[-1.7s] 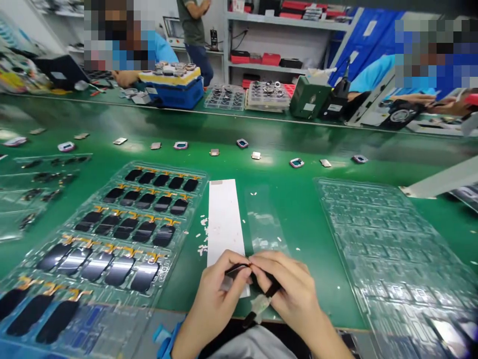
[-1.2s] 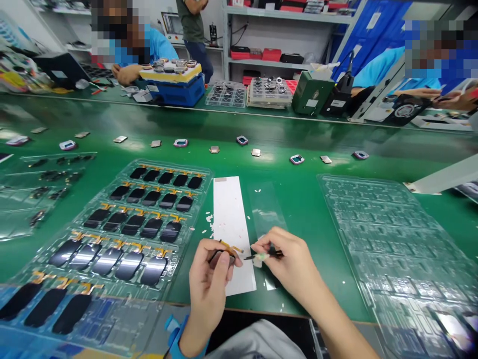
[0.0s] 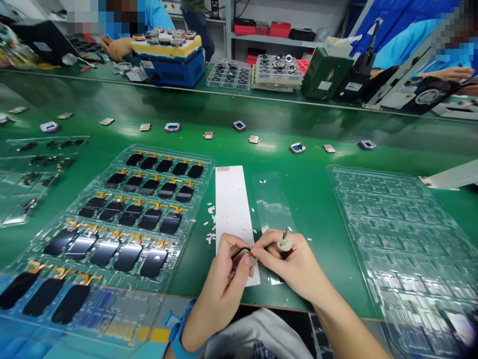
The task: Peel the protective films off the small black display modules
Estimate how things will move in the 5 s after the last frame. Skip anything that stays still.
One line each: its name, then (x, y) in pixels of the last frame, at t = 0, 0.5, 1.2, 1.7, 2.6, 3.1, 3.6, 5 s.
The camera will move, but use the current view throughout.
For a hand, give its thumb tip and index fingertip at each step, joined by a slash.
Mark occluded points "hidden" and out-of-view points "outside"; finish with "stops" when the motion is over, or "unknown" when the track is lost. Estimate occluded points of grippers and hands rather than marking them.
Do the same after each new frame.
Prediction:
small black display module with orange flex cable: (242, 257) (245, 257) (244, 256) (247, 256) (298, 299) (282, 265) (281, 262) (280, 259)
black tweezers with a pale wad: (285, 242) (286, 246) (284, 245) (355, 259) (361, 274) (406, 295) (389, 310) (374, 300)
left hand: (247, 252)/(245, 253) (246, 253)/(246, 253) (250, 253)/(246, 252) (251, 259)/(252, 257) (291, 297)/(302, 308) (293, 266)/(299, 258) (285, 262)/(291, 228) (280, 260)/(283, 224)
right hand: (251, 248)/(251, 258) (253, 250)/(252, 257) (254, 249)/(254, 258) (335, 248)/(313, 264) (333, 268)/(338, 273) (354, 281)/(367, 283) (335, 279)/(350, 287) (322, 270)/(334, 278)

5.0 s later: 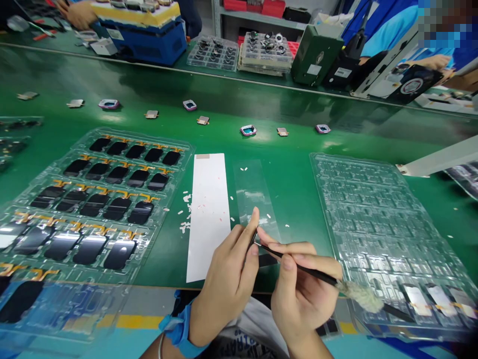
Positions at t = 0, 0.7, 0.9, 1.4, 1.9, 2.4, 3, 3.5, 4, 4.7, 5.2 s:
small black display module with orange flex cable: (252, 245) (251, 243) (251, 242) (251, 245) (252, 245) (220, 238) (219, 239) (218, 239) (220, 239) (168, 212) (200, 174)
black tweezers with a pale wad: (332, 281) (330, 283) (330, 282) (331, 282) (332, 287) (283, 154) (235, 139) stops
left hand: (252, 246)/(258, 211) (252, 244)/(257, 209) (252, 244)/(258, 209) (254, 247)/(260, 212) (254, 246)/(262, 212) (218, 240)/(234, 221) (216, 240)/(235, 223) (216, 239)/(235, 222) (218, 240)/(235, 223) (165, 222)/(181, 211) (200, 181)/(198, 187)
right hand: (289, 255)/(297, 262) (286, 257)/(297, 262) (285, 258)/(296, 262) (284, 256)/(294, 262) (282, 261)/(293, 269) (246, 155)/(251, 159) (218, 144)/(223, 143) (217, 145)/(221, 145) (213, 144)/(221, 144) (219, 142)/(220, 142) (217, 142)/(218, 141)

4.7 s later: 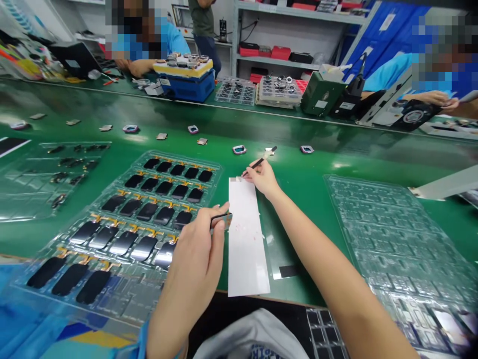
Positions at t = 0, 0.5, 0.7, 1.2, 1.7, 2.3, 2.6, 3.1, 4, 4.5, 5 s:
small black display module with orange flex cable: (222, 219) (235, 191) (231, 180) (237, 181) (239, 283) (247, 279) (247, 278) (245, 277) (232, 315) hidden hidden
black tweezers with a pale wad: (258, 162) (257, 162) (258, 162) (302, 149) (272, 226) (275, 225) (276, 223) (278, 225) (262, 237) (263, 235) (292, 215)
small gray adhesive patch: (239, 179) (246, 174) (250, 171) (262, 162) (254, 261) (257, 262) (259, 260) (262, 261) (254, 283) (254, 282) (265, 254)
left hand: (222, 226)/(229, 219) (236, 196)/(233, 202) (234, 182)/(233, 186) (238, 183)/(237, 188) (236, 286)/(248, 280) (241, 284)/(255, 277) (241, 282)/(256, 268) (236, 285)/(250, 279) (222, 317)/(238, 313) (237, 311)/(246, 311) (238, 309)/(248, 307)
right hand: (245, 164)/(244, 163) (243, 164)/(242, 162) (244, 163)/(243, 163) (282, 155)/(289, 153) (262, 241)/(267, 235) (263, 239)/(268, 234) (264, 237)/(270, 230) (265, 238)/(272, 230) (254, 254)/(257, 248) (255, 252)/(259, 245) (276, 228)/(282, 224)

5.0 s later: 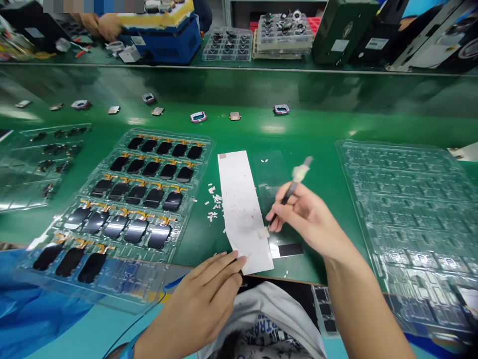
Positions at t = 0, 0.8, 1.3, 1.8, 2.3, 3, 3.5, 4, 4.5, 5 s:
small black display module with orange flex cable: hidden (261, 214) (258, 215) (258, 216) (259, 217) (260, 220) (268, 232) (268, 227) (299, 156) (293, 120)
black tweezers with a pale wad: (291, 190) (363, 212) (344, 213) (336, 212) (336, 213) (353, 204) (296, 224) (308, 225) (332, 159) (306, 97)
small gray adhesive patch: (263, 232) (274, 214) (267, 216) (263, 218) (264, 217) (266, 223) (274, 241) (277, 232) (303, 163) hidden
left hand: (230, 288)/(243, 285) (264, 211)/(263, 211) (259, 210)/(262, 212) (257, 209)/(262, 217) (257, 208)/(260, 217) (260, 212)/(262, 218) (272, 227)/(265, 211) (278, 234)/(266, 227) (245, 213)/(247, 213) (240, 212)/(244, 225)
right hand: (271, 207)/(279, 202) (311, 209)/(326, 209) (296, 215)/(308, 214) (291, 214)/(303, 212) (291, 214)/(302, 213) (323, 202)/(327, 200) (273, 230)/(279, 232) (270, 241)/(285, 238) (295, 165)/(304, 175) (295, 106)/(299, 110)

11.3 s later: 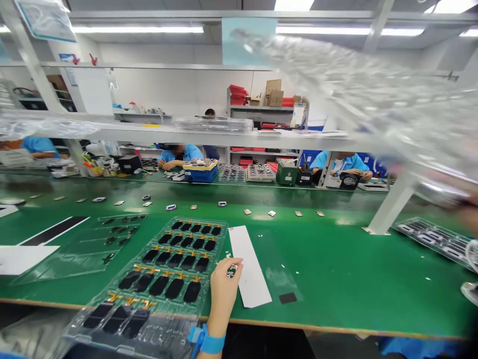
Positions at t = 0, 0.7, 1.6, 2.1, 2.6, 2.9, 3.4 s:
black tweezers with a pale wad: hidden (227, 112) (285, 265) (272, 219) (259, 172) (251, 143) (219, 128)
mostly empty clear plastic tray: hidden (202, 109) (214, 117) (214, 117) (214, 117) (214, 117) (204, 110)
small silver-backed display module: hidden hidden (224, 221) (217, 222) (223, 201) (234, 144) hidden
left hand: (241, 262)/(242, 262) (237, 261)/(241, 260) (241, 284)/(249, 276) (233, 264)/(238, 263) (225, 226)/(225, 214) (188, 130)/(188, 105) (192, 107)/(184, 107)

